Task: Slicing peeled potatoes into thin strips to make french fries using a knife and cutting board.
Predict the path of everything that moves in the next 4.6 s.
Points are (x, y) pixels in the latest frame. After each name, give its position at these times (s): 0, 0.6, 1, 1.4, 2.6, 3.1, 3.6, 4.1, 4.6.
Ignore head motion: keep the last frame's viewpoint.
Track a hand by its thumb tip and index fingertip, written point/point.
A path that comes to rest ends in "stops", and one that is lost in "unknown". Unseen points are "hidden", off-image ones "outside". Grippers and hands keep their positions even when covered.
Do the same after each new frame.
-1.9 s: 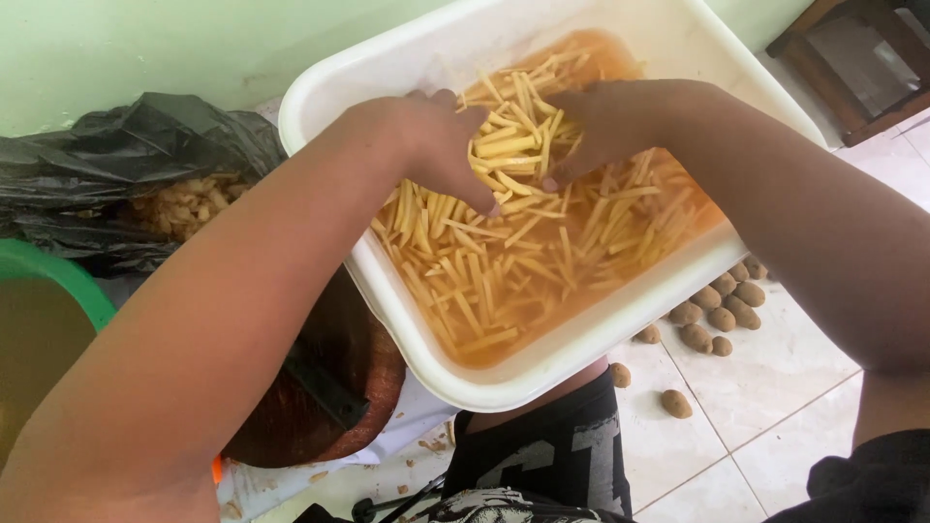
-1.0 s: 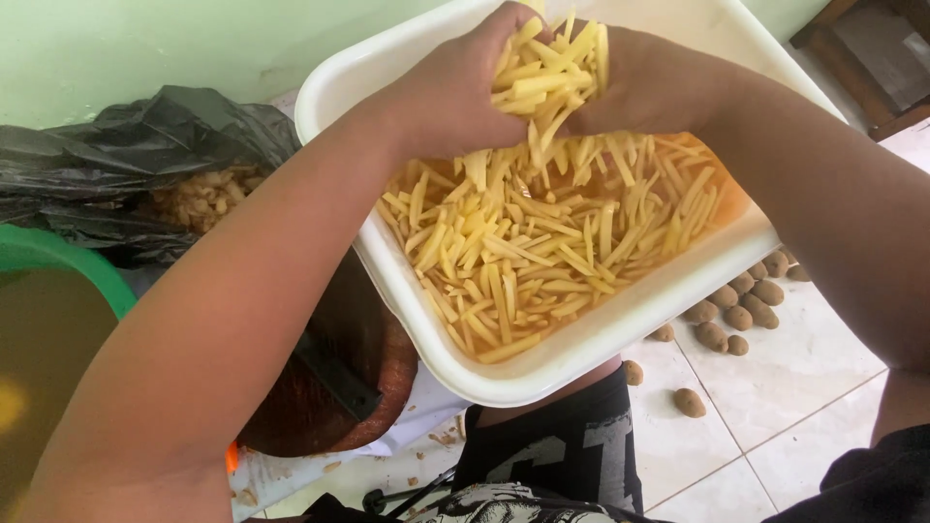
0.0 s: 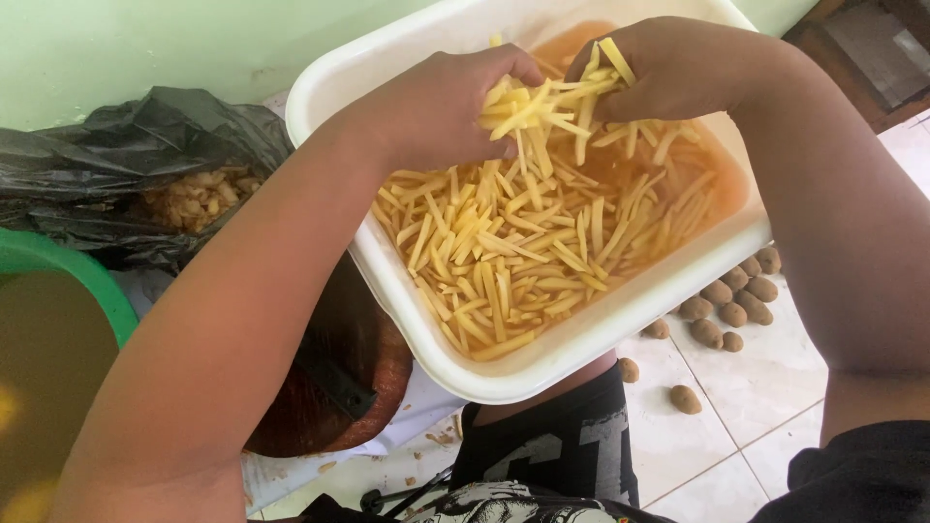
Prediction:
bunch of potato strips: (552, 102) (518, 176) (526, 98) (585, 59) (562, 72) (561, 92) (560, 112) (539, 144) (520, 149)
left hand: (500, 155)/(530, 85) (472, 280)/(496, 118) (498, 189)/(500, 28) (512, 122)/(527, 22) (480, 117)/(547, 85) (514, 133)/(534, 98) (522, 141)/(519, 134) (500, 148)/(514, 120) (470, 140)/(477, 145)
right hand: (623, 117)/(591, 94) (569, 227)/(549, 162) (555, 202)/(522, 145) (589, 130)/(585, 76) (616, 97)/(600, 49) (614, 67)/(623, 31) (604, 98)/(611, 67) (601, 133)/(577, 121) (607, 178)/(580, 160)

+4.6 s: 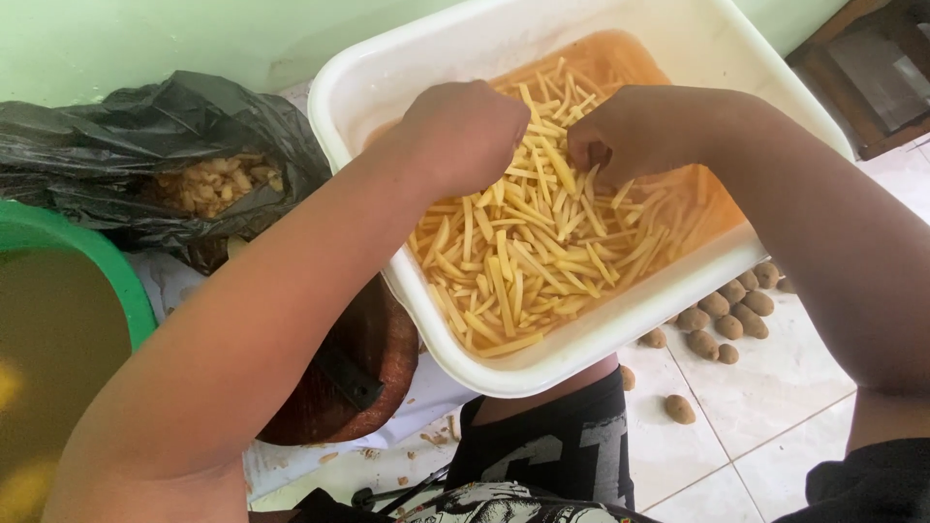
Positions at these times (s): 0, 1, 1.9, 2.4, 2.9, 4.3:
single potato strip: hidden (569, 120) (570, 79) (526, 100) (511, 101) (511, 102)
left hand: (488, 144)/(493, 150) (524, 126)/(541, 112) (554, 80)/(545, 77) (502, 85)/(499, 112) (514, 128)/(523, 103) (508, 156)/(515, 96)
right hand: (616, 191)/(590, 172) (609, 120)/(602, 115) (582, 100)/(594, 116) (598, 100)/(600, 57) (515, 128)/(508, 118) (505, 133)/(515, 131)

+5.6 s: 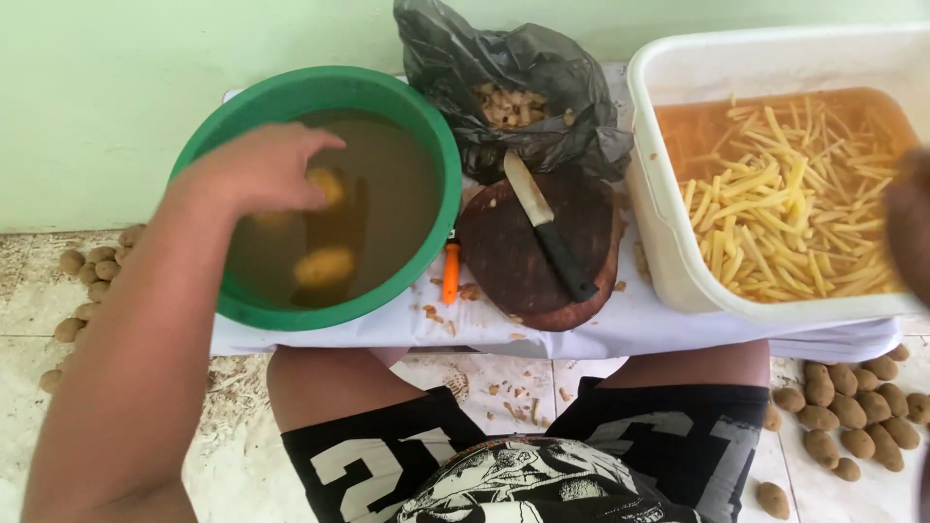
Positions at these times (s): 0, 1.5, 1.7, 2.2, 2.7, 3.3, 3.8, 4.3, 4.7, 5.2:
peeled potato: (324, 187) (349, 169) (360, 171) (355, 183) (352, 180) (349, 197) (350, 197) (352, 198) (344, 188) (343, 190)
black-handled knife: (545, 222) (545, 222) (521, 233) (528, 238) stops
left hand: (315, 198)/(335, 144) (356, 207)/(330, 110) (372, 210)/(353, 119) (347, 154)/(359, 163) (343, 160)/(356, 159) (349, 215)/(353, 180) (359, 189)/(356, 190) (361, 214)/(365, 171) (350, 214)/(344, 183) (340, 208)/(348, 183)
right hand: (898, 182)/(873, 186) (545, 299)/(543, 269) (552, 288)/(551, 265) stops

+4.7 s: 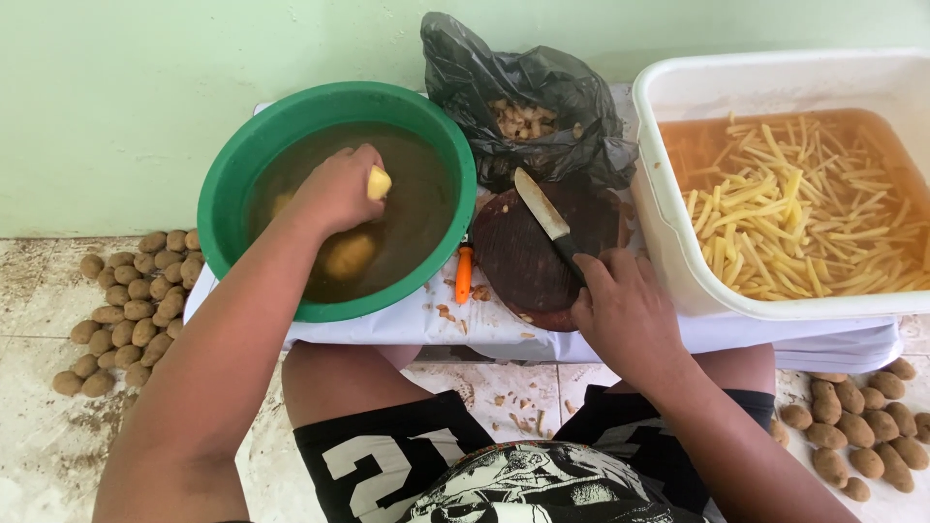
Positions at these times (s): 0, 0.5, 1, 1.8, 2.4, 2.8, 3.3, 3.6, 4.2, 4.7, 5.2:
peeled potato: (375, 183) (373, 185) (374, 182) (374, 187) (350, 149) (359, 144) (367, 152) (372, 161) (387, 192) (337, 131) (351, 147)
black-handled knife: (559, 232) (559, 232) (559, 232) (559, 232) (559, 232) (559, 232) (559, 232) (563, 234) (562, 236) (568, 233) (580, 243)
left hand: (379, 208)/(375, 178) (369, 203)/(378, 179) (383, 208)/(380, 157) (378, 202)/(386, 180) (365, 177)/(348, 110) (382, 158)/(365, 128) (377, 179)/(368, 128) (387, 190)/(382, 139) (379, 221)/(393, 166) (339, 156)/(330, 106) (348, 168)/(340, 132)
right hand: (586, 291)/(581, 258) (587, 289)/(581, 256) (583, 290)/(577, 254) (585, 291)/(578, 256) (584, 292)/(579, 257) (586, 292)/(581, 257) (586, 291)/(582, 256) (587, 291)/(583, 256) (592, 301)/(594, 264) (589, 298)/(604, 256) (595, 300)/(612, 263)

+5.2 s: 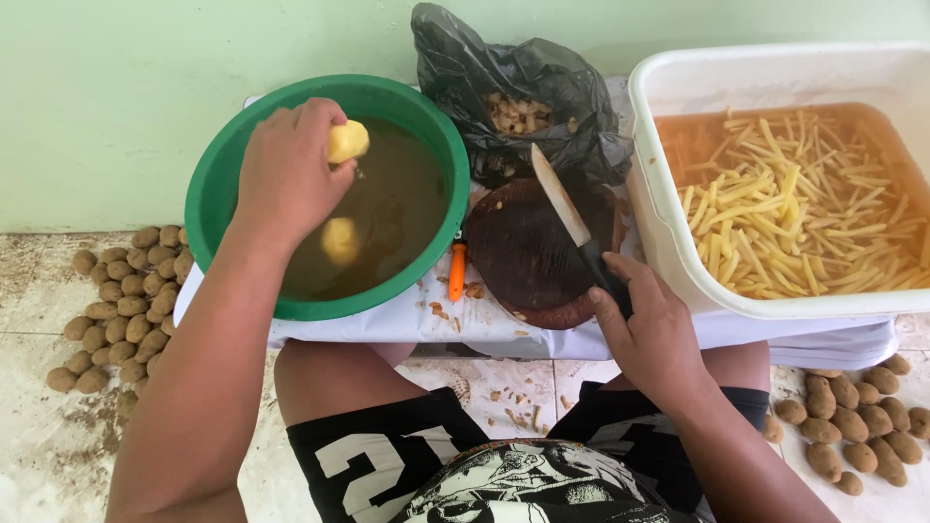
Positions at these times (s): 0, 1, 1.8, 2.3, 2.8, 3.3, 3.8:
peeled potato: (346, 141) (377, 166) (546, 224) (553, 251) (552, 240) stops
black-handled knife: (583, 240) (458, 208) (602, 247) (604, 273) (584, 263) (575, 273) (578, 276)
left hand: (343, 162)/(334, 125) (385, 188)/(364, 155) (539, 229)/(553, 217) (546, 283)/(556, 256) (552, 266)/(542, 233) stops
right hand: (597, 298)/(614, 259) (469, 260)/(471, 213) (608, 321)/(620, 262) (612, 346)/(624, 283) (600, 338)/(602, 275) (592, 342)/(597, 284) (594, 352)/(601, 290)

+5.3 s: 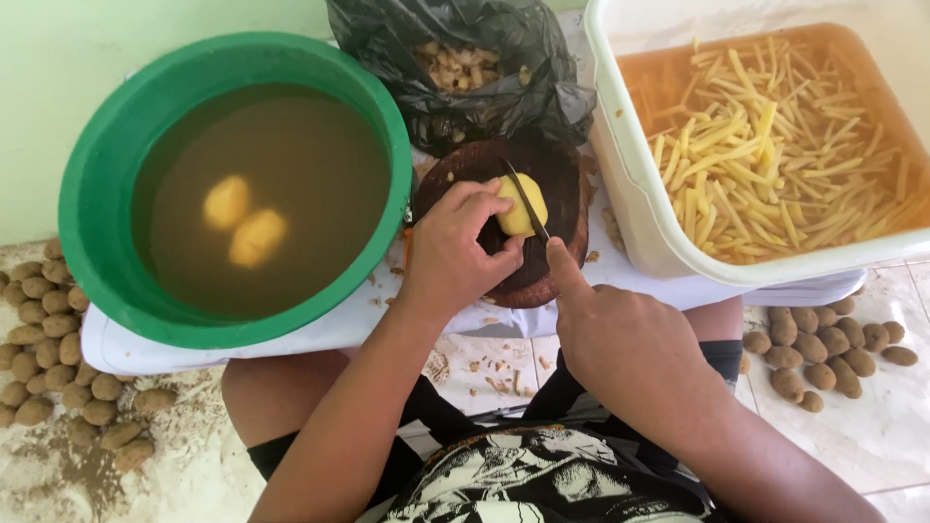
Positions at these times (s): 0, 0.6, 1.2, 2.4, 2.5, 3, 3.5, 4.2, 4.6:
peeled potato: (519, 205) (518, 203) (517, 205) (498, 209) (495, 210) stops
black-handled knife: (542, 234) (545, 230) (539, 228) (530, 238) (532, 234) (533, 235) (535, 242) (529, 254) (534, 240)
left hand: (512, 240)/(505, 202) (516, 240)/(507, 186) (530, 235)/(518, 167) (512, 238)/(502, 170) (503, 241)/(494, 176) (498, 245)/(500, 193) (505, 246)/(492, 199) stops
right hand: (572, 307)/(567, 239) (575, 304)/(569, 237) (577, 299)/(566, 229) (561, 305)/(550, 249) (562, 301)/(554, 247) (563, 303)/(555, 239) (563, 310)/(545, 248) (556, 331)/(552, 267) (558, 317)/(560, 253)

